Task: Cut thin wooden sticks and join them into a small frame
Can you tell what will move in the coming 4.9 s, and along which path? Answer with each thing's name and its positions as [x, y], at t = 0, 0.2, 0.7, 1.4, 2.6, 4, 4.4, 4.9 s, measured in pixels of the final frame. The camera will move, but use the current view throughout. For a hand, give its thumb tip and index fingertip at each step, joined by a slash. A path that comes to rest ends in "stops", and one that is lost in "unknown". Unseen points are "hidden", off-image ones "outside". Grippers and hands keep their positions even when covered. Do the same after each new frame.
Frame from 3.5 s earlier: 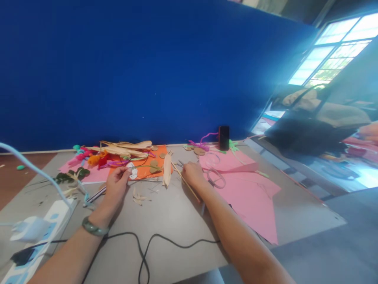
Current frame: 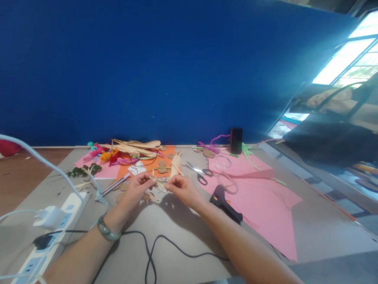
black-handled scissors: [200, 173] [200, 173] [200, 173] [200, 173] [200, 173] [200, 175] [167, 183] [162, 184]
long pink-tipped wooden stick: [179, 171] [179, 171] [179, 171] [179, 171] [167, 193] [170, 205] stops
short thin wooden strip: [159, 182] [159, 181] [140, 170] [133, 166] [135, 167] [147, 172] [146, 170] [144, 171]
left hand: [156, 179]/[154, 181] [156, 177]/[157, 183] [148, 172]/[146, 176] [141, 167]/[139, 171] [143, 171]/[141, 172] [156, 178]/[152, 179] [153, 174]/[150, 177] [151, 174]/[149, 176]
right hand: [165, 185]/[169, 188] [165, 184]/[168, 187] [167, 193]/[164, 191] [151, 217]/[154, 196] [179, 194]/[179, 196] [206, 176]/[206, 172] [170, 189]/[176, 180] [174, 193]/[179, 189]

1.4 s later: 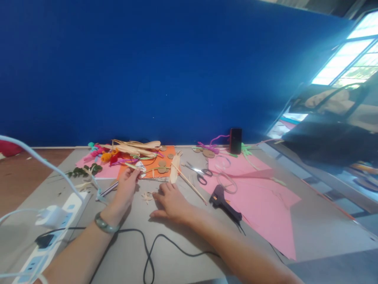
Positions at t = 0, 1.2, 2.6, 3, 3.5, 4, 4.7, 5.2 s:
black-handled scissors: [200, 172] [200, 172] [199, 175] [171, 182] [167, 184] [169, 183] stops
long pink-tipped wooden stick: [190, 184] [167, 192] [170, 205] stops
short thin wooden strip: [133, 166] [135, 167] [147, 172] [146, 170] [144, 171] [144, 172] [147, 174] [147, 173]
left hand: [141, 167]/[140, 171] [143, 171]/[141, 172] [156, 178]/[152, 179] [153, 174]/[150, 177] [151, 174]/[149, 176] [150, 177]/[150, 176] stops
right hand: [151, 217]/[154, 196] [179, 193]/[178, 196] [206, 175]/[206, 172] [169, 188]/[176, 180] [173, 193]/[179, 189] [175, 191]/[180, 189] [177, 191]/[181, 188] [178, 190]/[183, 187]

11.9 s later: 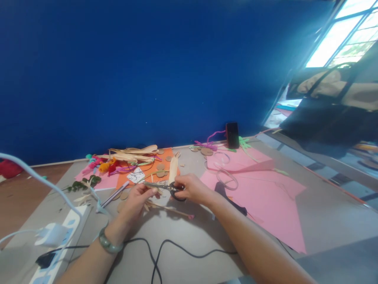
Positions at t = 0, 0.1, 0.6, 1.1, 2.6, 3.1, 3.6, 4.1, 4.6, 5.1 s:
black-handled scissors: [168, 187] [167, 187] [168, 187] [169, 184] [189, 175] stops
short thin wooden strip: [153, 189] [153, 189] [153, 189] [155, 189] [162, 191] [155, 190] [149, 189] [144, 189] [157, 186] [143, 185]
left hand: [157, 188]/[158, 191] [157, 188]/[158, 193] [157, 188]/[158, 192] [160, 190]/[159, 194] [160, 193]/[162, 193] [147, 192]/[158, 185] [149, 195]/[153, 197] [140, 188]/[147, 187] [156, 189]/[155, 190] [136, 175]/[136, 177]
right hand: [175, 194]/[180, 192] [175, 195]/[181, 192] [176, 194]/[180, 192] [177, 191]/[182, 189] [165, 194]/[163, 195] [188, 174]/[186, 173] [181, 192]/[181, 194] [182, 193]/[181, 196] [159, 194]/[162, 198] [154, 183]/[155, 183]

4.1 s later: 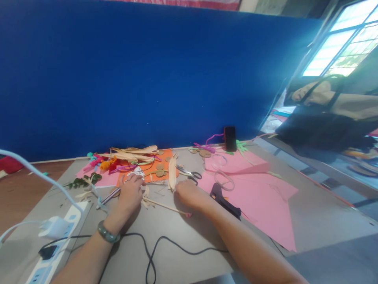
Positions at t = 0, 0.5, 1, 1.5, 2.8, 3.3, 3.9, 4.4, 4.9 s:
long pink-tipped wooden stick: [168, 207] [168, 207] [168, 207] [168, 207] [168, 207] [168, 207] [159, 205] [162, 196] [162, 200]
short thin wooden strip: [144, 187] [157, 184] [143, 183] [142, 183] [143, 183] [142, 183] stops
left hand: [140, 186]/[146, 186] [156, 187]/[155, 188] [137, 173]/[136, 175] [135, 173]/[134, 174] stops
right hand: [181, 192]/[179, 195] [159, 192]/[162, 195] [153, 182]/[155, 182] [153, 179]/[155, 179] [155, 179]/[156, 181] [153, 184]/[151, 185] [167, 208]/[164, 208] [173, 198]/[169, 199] [175, 203]/[172, 205]

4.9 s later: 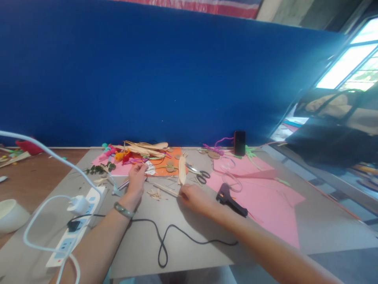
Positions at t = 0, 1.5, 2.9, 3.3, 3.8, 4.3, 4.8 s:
long pink-tipped wooden stick: [174, 193] [178, 192] [179, 190] [181, 186] stops
short thin wooden strip: [152, 176] [153, 177] [154, 177] [161, 177] [174, 177] [173, 177] [171, 178]
left hand: [147, 165]/[146, 166] [148, 166]/[147, 167] [150, 167]/[148, 168] [161, 171]/[159, 171] [173, 178]/[170, 182] [170, 178]/[168, 180] [162, 184]/[166, 183]
right hand: [185, 198]/[182, 199] [187, 195]/[186, 199] [183, 193]/[182, 188] [195, 182]/[194, 180] [177, 180]/[178, 184] [179, 182]/[181, 187] [178, 183]/[181, 187]

